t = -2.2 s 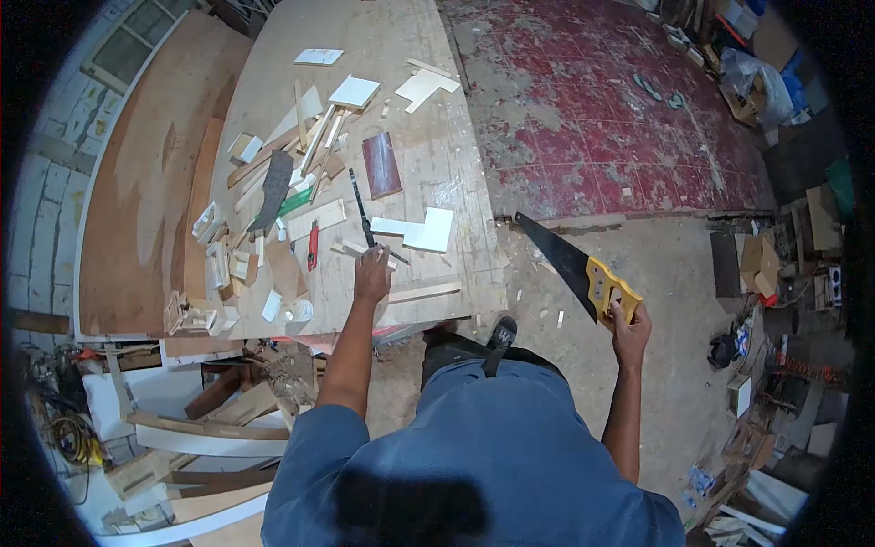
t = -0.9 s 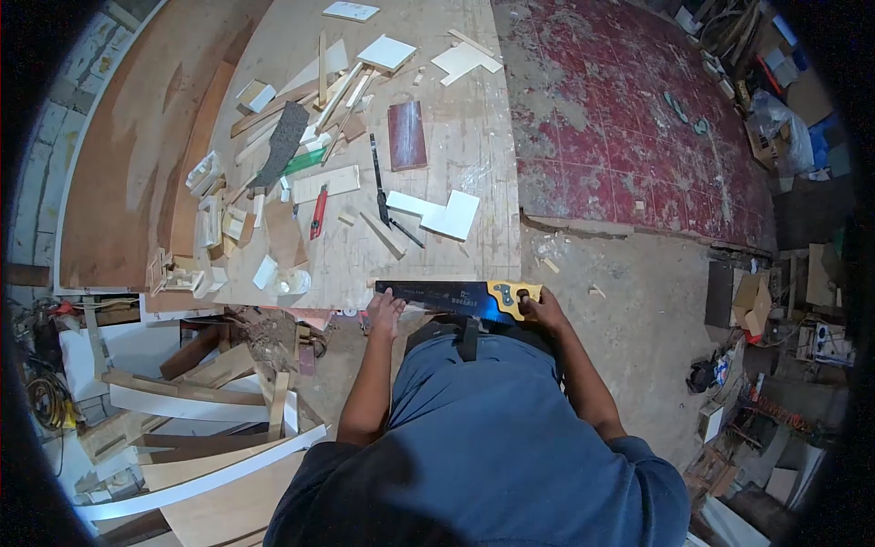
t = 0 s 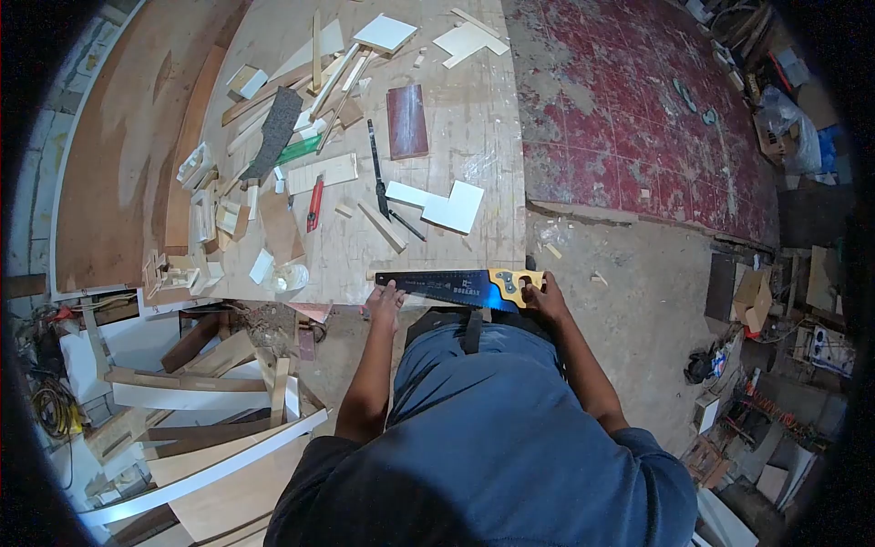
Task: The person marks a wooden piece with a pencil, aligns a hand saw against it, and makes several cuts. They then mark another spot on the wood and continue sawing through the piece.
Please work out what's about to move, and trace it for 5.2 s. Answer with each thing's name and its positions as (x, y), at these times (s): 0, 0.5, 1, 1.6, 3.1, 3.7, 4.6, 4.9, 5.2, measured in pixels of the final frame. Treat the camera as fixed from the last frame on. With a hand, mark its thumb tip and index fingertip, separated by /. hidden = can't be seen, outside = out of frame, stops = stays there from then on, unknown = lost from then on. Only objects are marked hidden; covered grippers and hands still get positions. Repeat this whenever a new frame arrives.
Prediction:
left hand: (392, 280)/(390, 288) (392, 279)/(390, 288) (390, 277)/(389, 286) (390, 275)/(388, 283) (419, 277)/(416, 267) (421, 276)/(420, 268) stops

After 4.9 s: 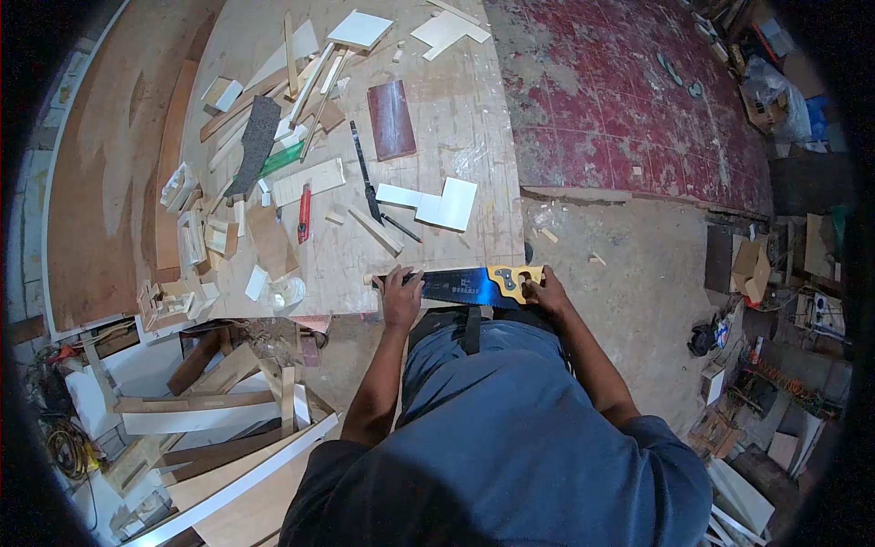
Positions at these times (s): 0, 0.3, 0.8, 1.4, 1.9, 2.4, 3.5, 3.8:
hand saw with yellow handle: (465, 286) (466, 285) (465, 285) (462, 285) (445, 288) (449, 287) (461, 285) (462, 285)
dark pencil: (402, 228) (402, 228) (402, 228) (402, 228) (398, 219) (461, 236) (511, 228) (518, 239)
left hand: (421, 284)/(422, 273) (424, 281)/(422, 273) (424, 278)/(420, 269) (425, 275)/(421, 270) (421, 272)/(414, 272) stops
right hand: (527, 281)/(534, 275) (528, 281)/(532, 275) (526, 281)/(533, 276) (507, 234)/(517, 217) (409, 238)/(415, 232) (451, 256)/(450, 252) (501, 241)/(503, 239) (508, 250)/(509, 249)

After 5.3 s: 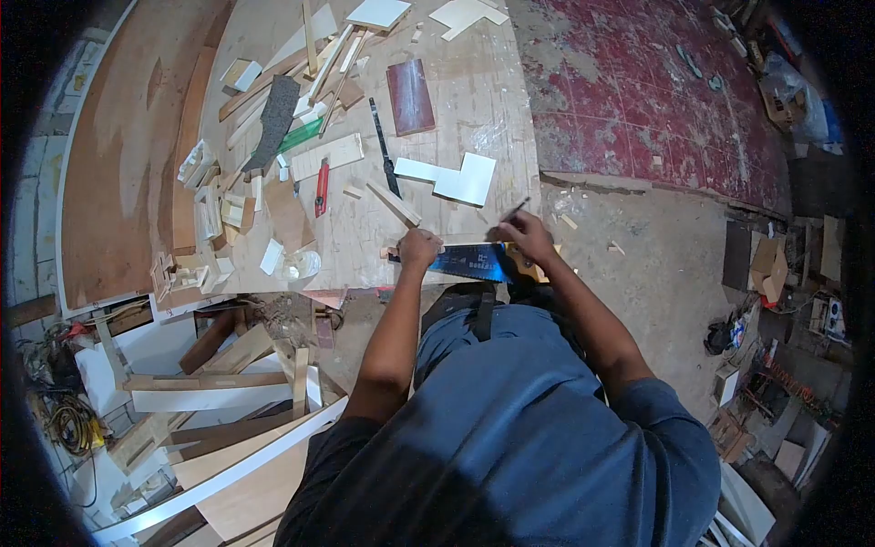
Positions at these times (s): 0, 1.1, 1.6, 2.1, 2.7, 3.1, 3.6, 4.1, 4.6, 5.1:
hand saw with yellow handle: (477, 261) (473, 263) (472, 263) (473, 263) (472, 263) (473, 262) (473, 262) (480, 260) (495, 277) (473, 319)
dark pencil: (514, 212) (459, 220) (458, 221) (457, 220) (460, 220) (460, 219) (494, 213) (566, 257) (543, 320) (516, 380)
left hand: (438, 243)/(439, 242) (433, 244)/(438, 242) (435, 242)/(437, 242) (434, 243)/(437, 243) (432, 243)/(438, 243) (436, 242)/(437, 243) (439, 242)/(438, 242) (434, 238)/(432, 239) (440, 267)/(420, 240) (457, 303)/(452, 289)
right hand: (502, 225)/(505, 224) (455, 238)/(454, 233) (455, 239)/(453, 234) (455, 238)/(453, 231) (456, 238)/(453, 234) (455, 238)/(452, 234) (485, 221)/(486, 215) (568, 243)/(566, 254) (569, 275)/(563, 288) (521, 365)/(508, 363)

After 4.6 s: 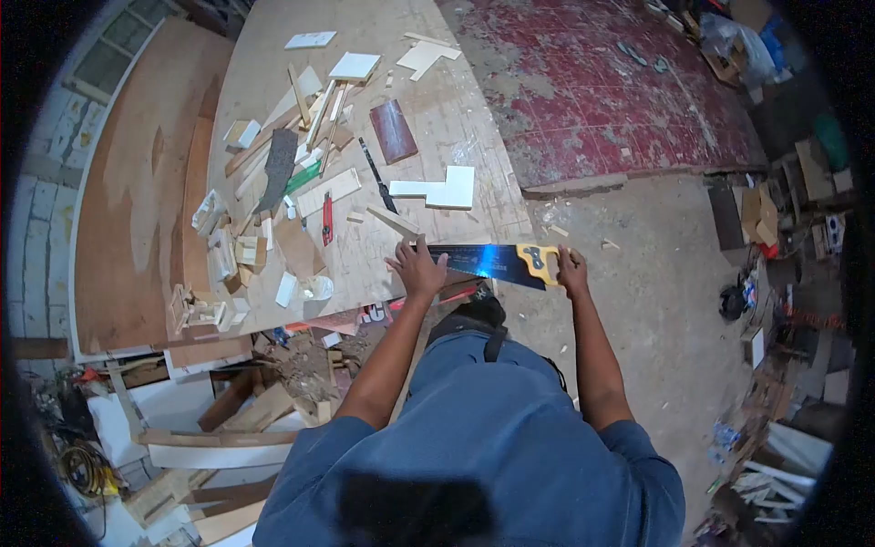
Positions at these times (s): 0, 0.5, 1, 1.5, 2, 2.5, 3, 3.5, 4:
hand saw with yellow handle: (494, 261) (482, 308) (448, 302) (447, 304) (446, 307) (449, 308) (449, 308) (449, 307) (447, 300)
dark pencil: (549, 300) (538, 366) (484, 366) (481, 372) (477, 379) (479, 380) (481, 374) (480, 355) (470, 274)
left hand: (442, 261)/(420, 240) (464, 290)/(457, 283) (438, 273)/(431, 265) (443, 270)/(434, 237) (452, 277)/(438, 234) stops
right hand: (560, 247)/(558, 261) (539, 346)/(526, 349) (466, 365)/(468, 358) (463, 366)/(464, 360) (460, 373)/(461, 369) (463, 377)/(463, 372) (462, 377)/(463, 380) (464, 356)/(470, 356) (465, 269)/(468, 265)

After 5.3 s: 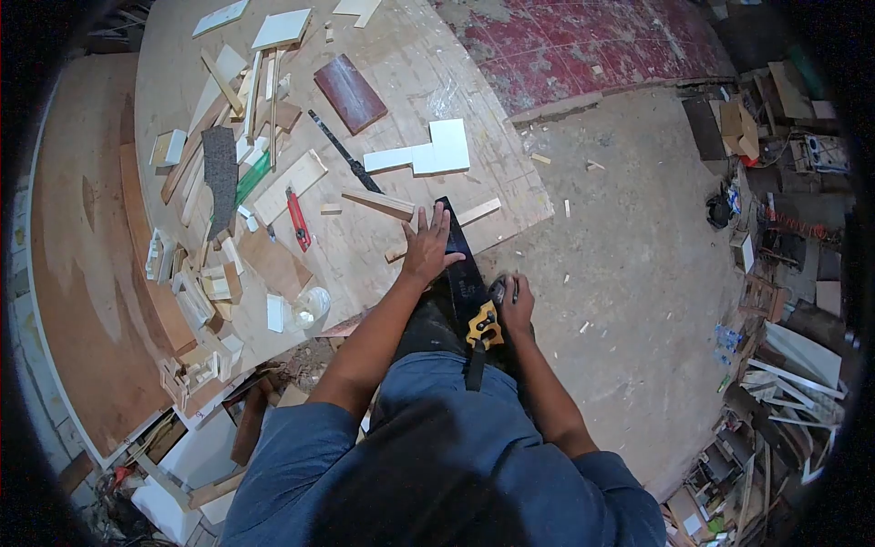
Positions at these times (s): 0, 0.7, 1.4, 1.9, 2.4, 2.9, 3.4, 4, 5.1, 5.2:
hand saw with yellow handle: (466, 279) (466, 284) (468, 282) (468, 283) (467, 283) hidden hidden (467, 282) (503, 188) (454, 166)
dark pencil: (515, 289) (500, 311) (522, 284) (471, 232) (473, 230) (484, 251) (473, 228) (489, 246) (529, 245) hidden
right hand: (509, 277)/(509, 276) (492, 301)/(490, 305) (515, 278)/(515, 274) (465, 232)/(468, 224) (466, 229)/(469, 223) (476, 249)/(480, 245) (466, 226)/(469, 224) (483, 243)/(485, 242) (533, 236)/(523, 245) (492, 204)/(489, 211)

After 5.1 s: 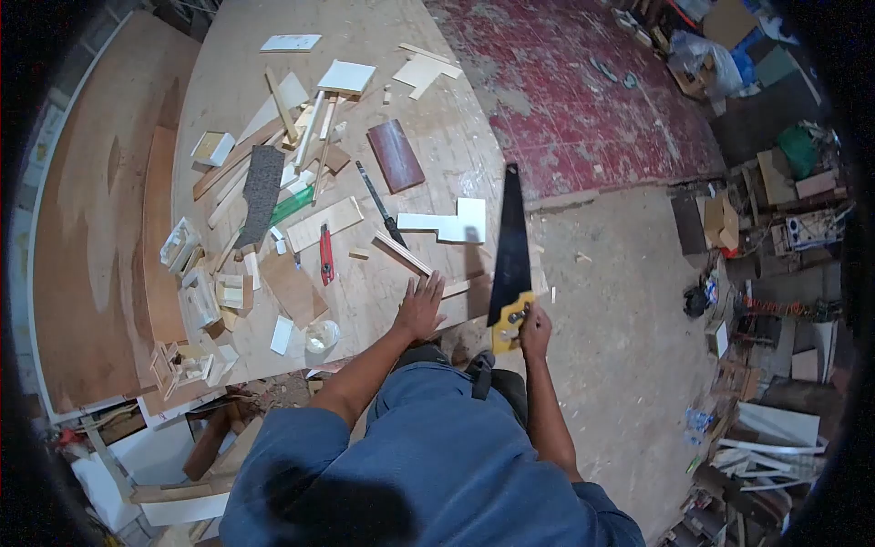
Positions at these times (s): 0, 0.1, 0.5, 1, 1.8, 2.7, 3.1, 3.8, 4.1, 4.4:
hand saw with yellow handle: (513, 263) (479, 237) (343, 232) (339, 230) (629, 286) (628, 264) (646, 221) (535, 291) (522, 289) (527, 286)
dark pencil: (525, 313) hidden hidden hidden (354, 236) stops
long flat pale wooden strip: (453, 290) (453, 290) (453, 290) (453, 290) (477, 282) (533, 259) (518, 263) (497, 273) stops
left hand: (446, 315)/(438, 278) (444, 318)/(439, 280) (441, 308)/(442, 278) (439, 317)/(441, 285) (457, 296)/(458, 281) (498, 276)/(493, 252) (484, 280)/(484, 266) (445, 304)/(452, 303) (449, 299)/(446, 302) (455, 300)/(452, 302)
right hand: (532, 304)/(521, 311) (505, 273)/(500, 279) (366, 246)/(372, 226) (370, 250)/(369, 216) (625, 274)/(636, 265) (626, 270)/(631, 247) (674, 238)/(676, 235) (589, 262)/(588, 264) (568, 264)/(573, 261) (569, 262)/(575, 258)

